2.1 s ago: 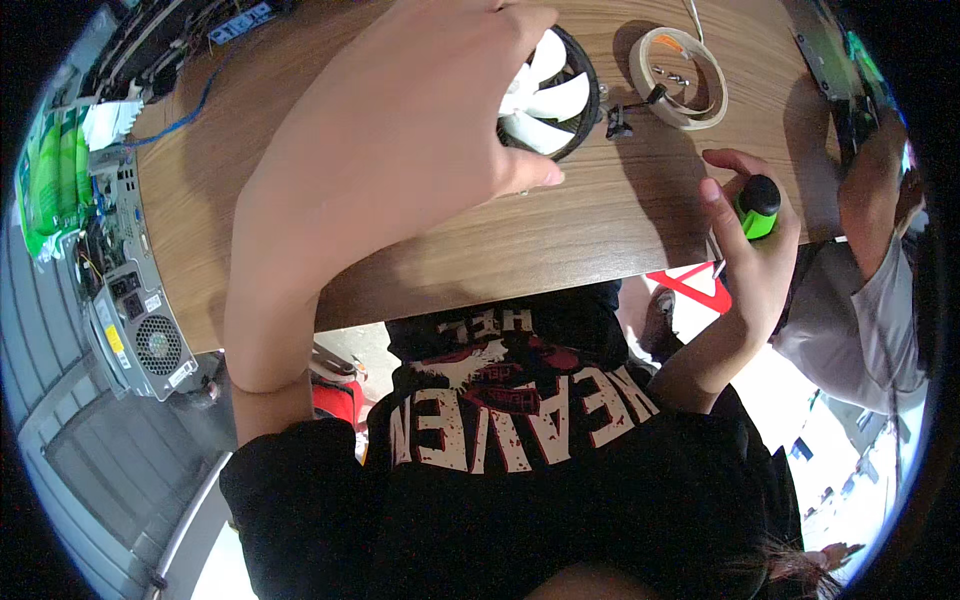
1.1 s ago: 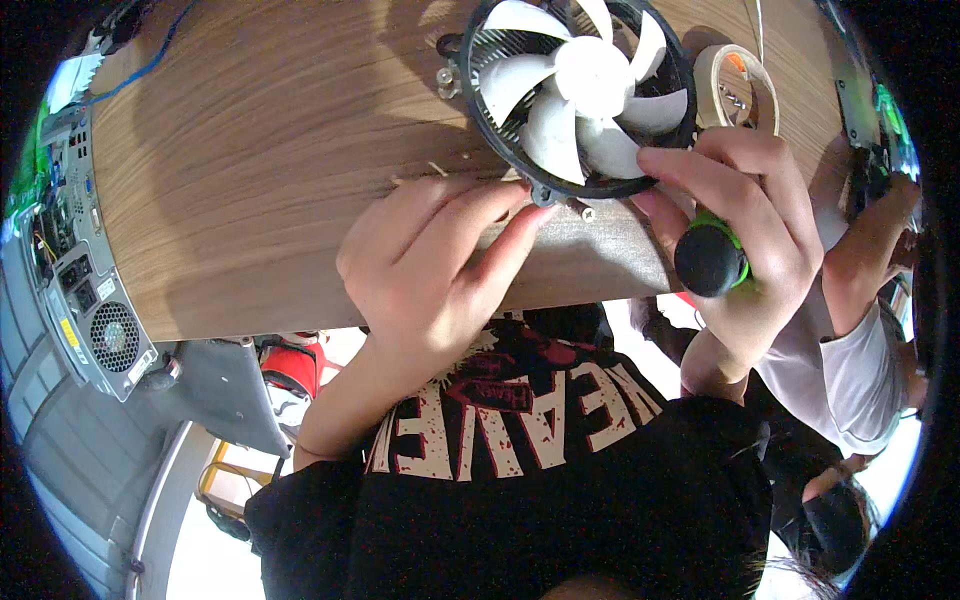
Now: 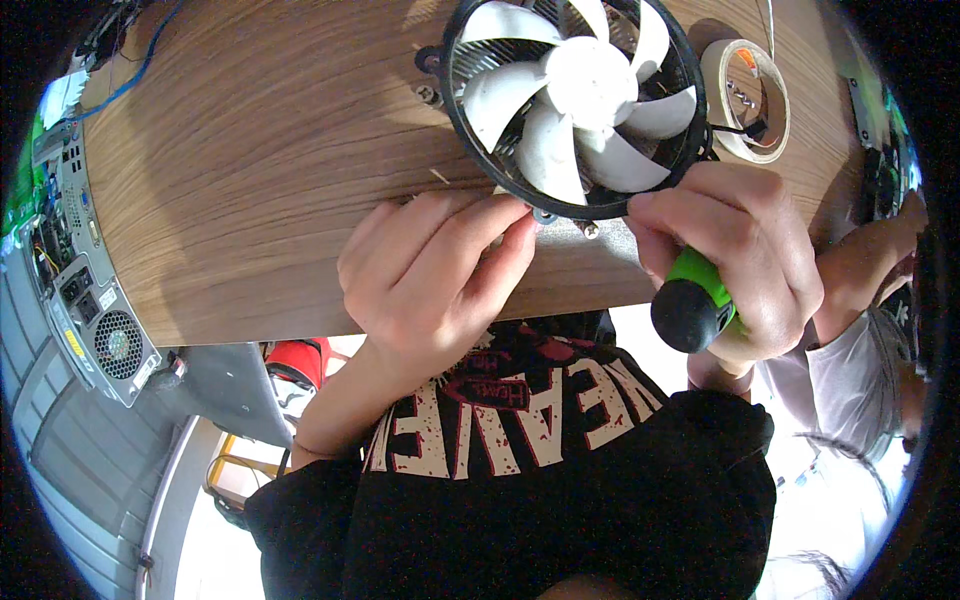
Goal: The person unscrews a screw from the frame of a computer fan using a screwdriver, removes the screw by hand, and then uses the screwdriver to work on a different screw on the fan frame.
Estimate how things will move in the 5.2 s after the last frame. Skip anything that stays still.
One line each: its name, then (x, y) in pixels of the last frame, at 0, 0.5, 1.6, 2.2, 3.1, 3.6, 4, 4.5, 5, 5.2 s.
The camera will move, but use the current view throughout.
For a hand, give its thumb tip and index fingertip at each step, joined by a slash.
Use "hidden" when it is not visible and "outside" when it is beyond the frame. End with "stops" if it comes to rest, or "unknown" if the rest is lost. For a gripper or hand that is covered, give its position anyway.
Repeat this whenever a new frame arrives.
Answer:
green-handled screwdriver: (694, 294) (730, 309) (864, 187) (879, 308) (819, 348) (814, 347) (783, 353) (811, 339) (803, 328) (803, 334)
small silver screw: hidden hidden hidden (727, 162) (575, 332) (563, 323) (547, 311) (578, 206) (566, 195) (563, 200)
left hand: (518, 217)/(511, 201) (514, 217)/(509, 202) (501, 213)/(485, 204) (580, 358)/(598, 322) (548, 339)/(577, 317) (537, 315)/(558, 299) (522, 304)/(529, 263) (522, 216)/(511, 207) (538, 216)/(526, 211) (540, 216)/(527, 210)
right hand: (642, 222)/(647, 198) (658, 230)/(691, 204) unknown

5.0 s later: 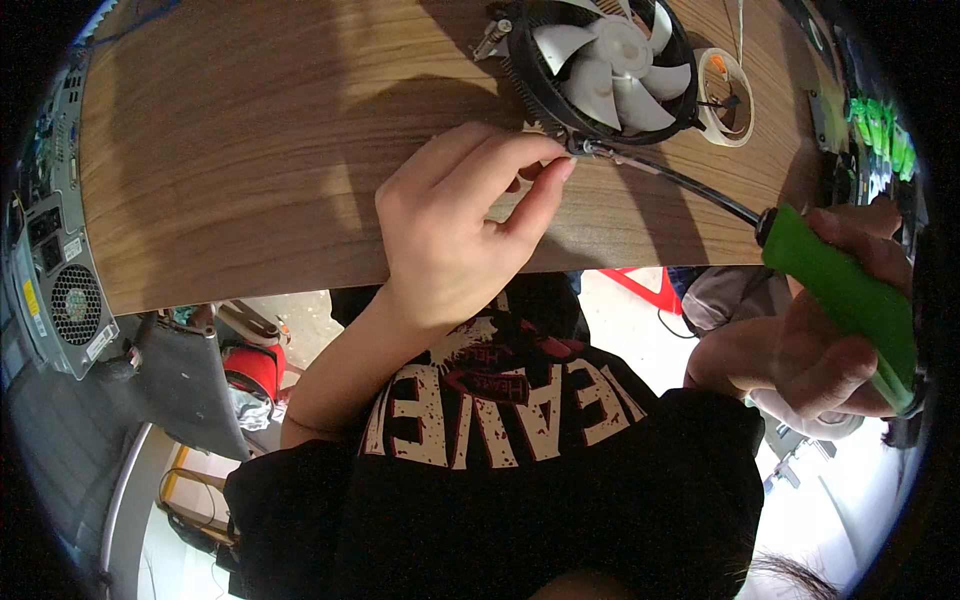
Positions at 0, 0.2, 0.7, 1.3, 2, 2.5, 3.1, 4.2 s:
green-handled screwdriver: (795, 246) (798, 244) (804, 216) (789, 173) (805, 217) (864, 166) hidden (806, 143)
left hand: (556, 168)/(551, 157) (559, 167)/(552, 156) (558, 166)/(547, 162) (556, 160)/(547, 153) (522, 150)/(529, 126) (779, 207)/(832, 106) (728, 104)/(753, 45) (683, 189)/(668, 15)
right hand: (875, 360)/(872, 234) (874, 355)/(864, 221) (886, 311)/(869, 181) (873, 306)/(862, 171) unknown

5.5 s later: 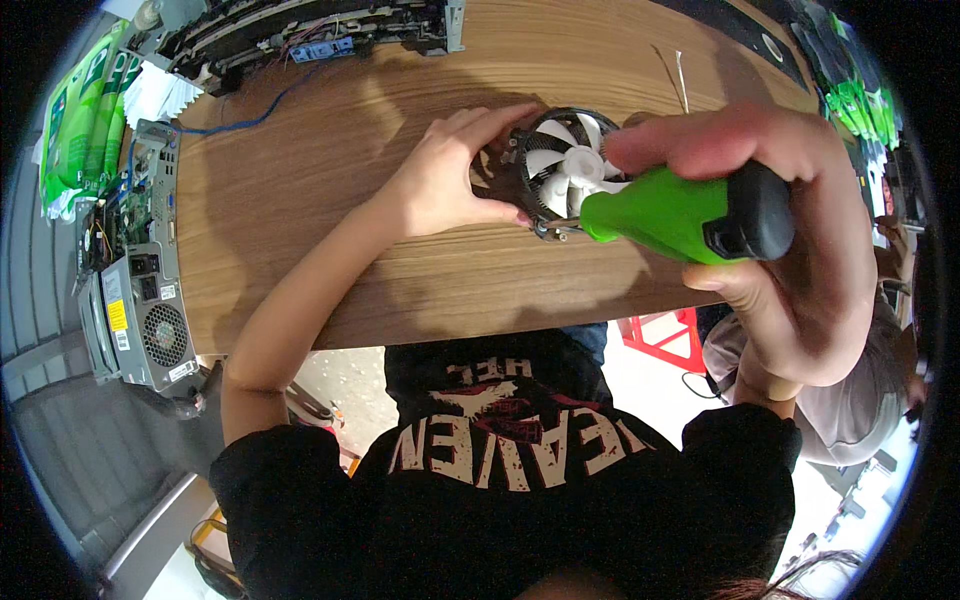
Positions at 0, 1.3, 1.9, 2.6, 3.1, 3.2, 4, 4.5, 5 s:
black cooler fan with white blades: (570, 168) (574, 158) (579, 158) (563, 163) (528, 171) (507, 187) (556, 184) (585, 187) (594, 183)
green-handled screwdriver: (660, 213) (645, 231) (681, 211) (596, 188) (726, 284) (696, 216) (738, 249) (638, 267) (668, 263)
small silver screw: (543, 226) (511, 230) (546, 226) hidden hidden hidden hidden (528, 249) (550, 246)
left hand: (520, 221)/(525, 120) (536, 220)/(504, 132) (537, 216)/(510, 130) (535, 229)/(496, 140) (528, 234)/(489, 149) (532, 234)/(497, 149) (527, 246)/(495, 157) (537, 237)/(498, 161) (546, 233)/(508, 162)
right hand: (687, 277)/(699, 143) (706, 299)/(795, 94) (787, 249)/(735, 188) (663, 247)/(633, 204) (711, 397)/(736, 274) (648, 330)/(684, 215) (605, 361)/(669, 325) (845, 357)/(754, 355) (855, 405)/(800, 396)

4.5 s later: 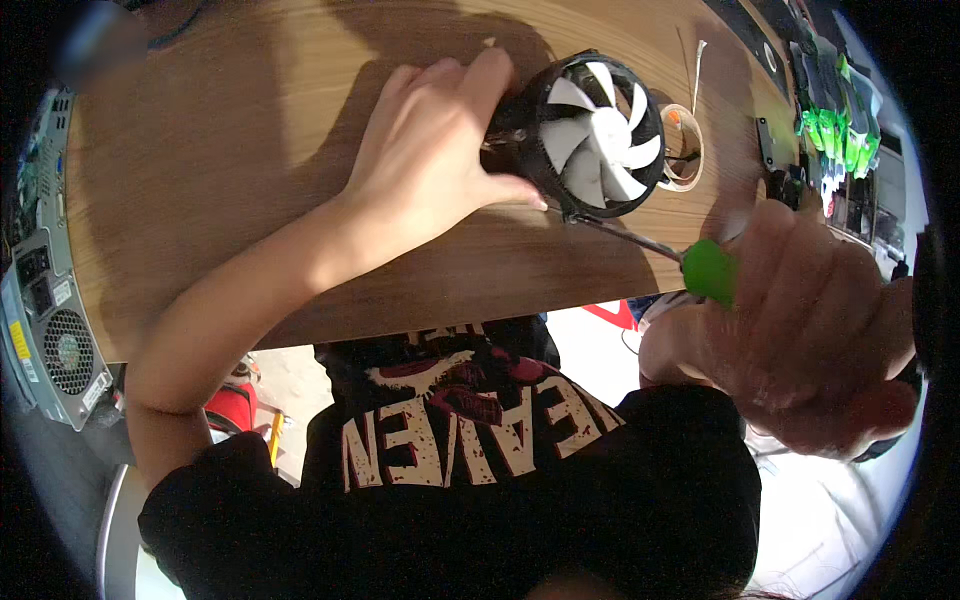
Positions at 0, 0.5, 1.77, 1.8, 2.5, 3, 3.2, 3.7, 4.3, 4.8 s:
green-handled screwdriver: (713, 271) (734, 270) (744, 247) (741, 249) (754, 233) (724, 237) (727, 248) (758, 233) (717, 240) (748, 241)
small silver screw: (571, 217) (579, 210) (588, 204) (588, 204) (580, 208) (572, 194) (575, 199) (590, 210) (574, 199) (588, 201)
left hand: (525, 183)/(498, 87) (536, 179)/(510, 91) (529, 177)/(500, 95) (532, 178)/(502, 95) (547, 170)/(513, 85) (536, 167)/(520, 76) (535, 176)/(512, 90) (545, 175)/(497, 92) (524, 175)/(493, 92) (525, 171)/(492, 92)
right hand: (881, 420)/(818, 395) (879, 455)/(853, 443) unknown

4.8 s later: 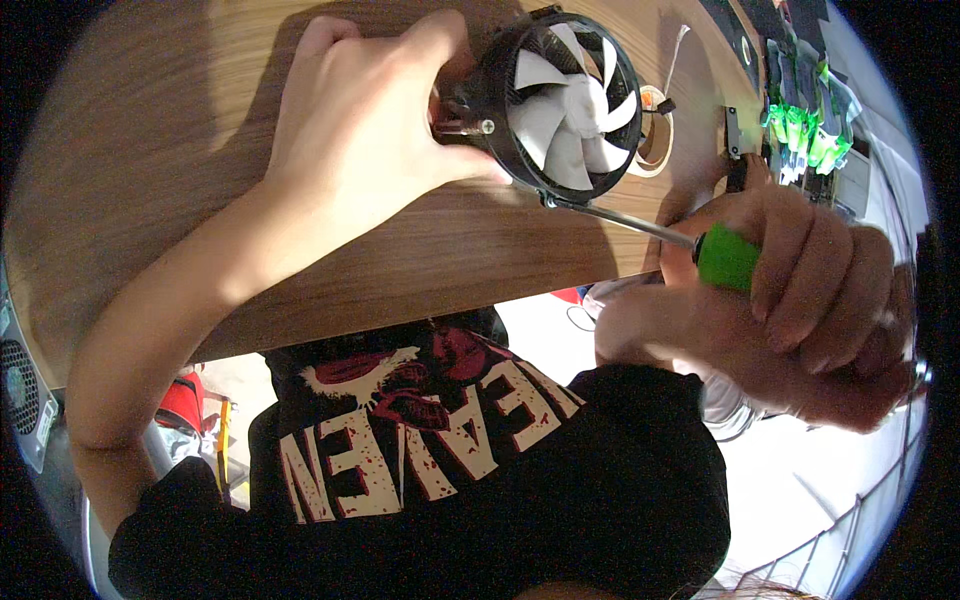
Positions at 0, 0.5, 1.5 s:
black cooler fan with white blades: (561, 109) (565, 101) (571, 90)
green-handled screwdriver: (726, 258) (754, 263) (717, 238)
small silver screw: (549, 199) (564, 197) (571, 183)
left hand: (476, 160)/(446, 70) (505, 153)/(441, 71) (546, 185)/outside
right hand: (889, 431)/(859, 392) (849, 486)/(917, 324) (827, 436)/(826, 372)

